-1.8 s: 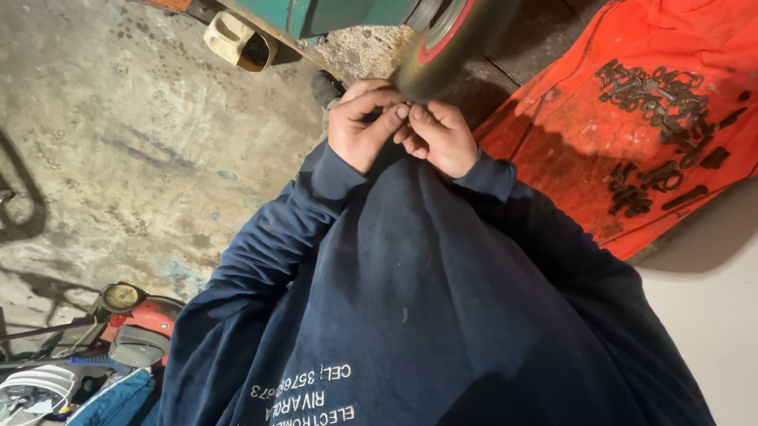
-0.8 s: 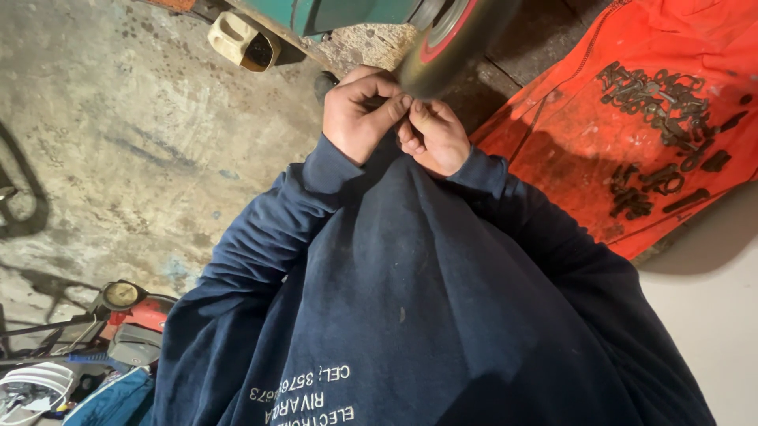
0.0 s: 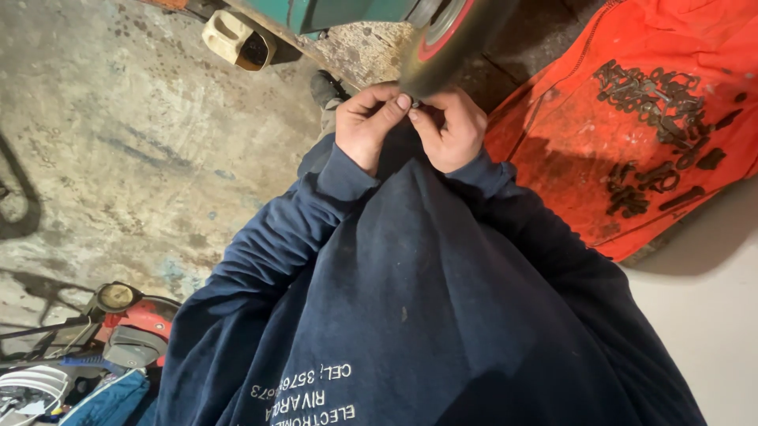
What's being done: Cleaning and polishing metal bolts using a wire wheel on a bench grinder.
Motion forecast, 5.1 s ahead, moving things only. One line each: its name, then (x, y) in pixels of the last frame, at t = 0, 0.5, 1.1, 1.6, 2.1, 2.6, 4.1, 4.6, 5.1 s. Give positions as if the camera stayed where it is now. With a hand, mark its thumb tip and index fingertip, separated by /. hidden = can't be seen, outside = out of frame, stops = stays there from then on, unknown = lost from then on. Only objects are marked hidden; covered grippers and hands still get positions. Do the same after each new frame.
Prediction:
small metal bolt: hidden hidden hidden hidden hidden (631, 137) (484, 148) (449, 134) (452, 127)
left hand: (401, 101)/(408, 91) (398, 104)/(404, 93) (400, 106)/(403, 96) (394, 141)/(397, 139) (385, 140)/(379, 157) (432, 160)/(436, 155) (475, 155)/(480, 139) (436, 141)/(443, 132) (437, 131)/(438, 131)
right hand: (412, 106)/(425, 94) (418, 109)/(413, 105) (428, 103)/(421, 110) (534, 18)/(531, 25) unknown

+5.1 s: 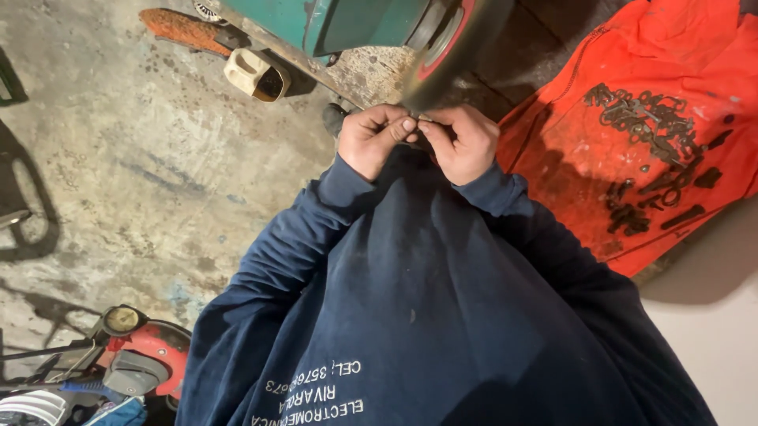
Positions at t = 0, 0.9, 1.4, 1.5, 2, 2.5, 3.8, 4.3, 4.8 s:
right hand: (423, 119)/(430, 113) (421, 119)/(418, 121) (424, 114)/(418, 123) (424, 113)/(417, 123) (426, 110)/(416, 124) (428, 109)/(413, 118) (428, 109)/(428, 129) (418, 113)/(413, 131) (417, 114)/(412, 133)

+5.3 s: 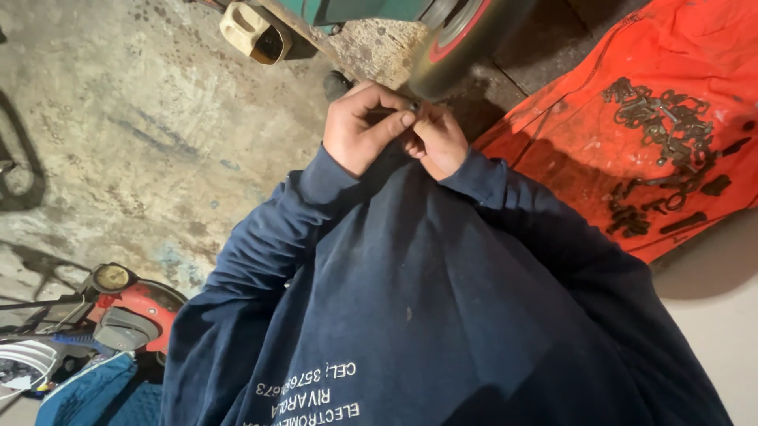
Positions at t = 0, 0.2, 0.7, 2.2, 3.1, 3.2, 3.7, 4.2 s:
left hand: (407, 117)/(403, 110) (403, 119)/(404, 104) (411, 111)/(412, 99) (413, 102)/(412, 103) stops
right hand: (416, 109)/(408, 125) (423, 114)/(417, 114) (431, 109)/(426, 108) (434, 103)/(436, 104) stops

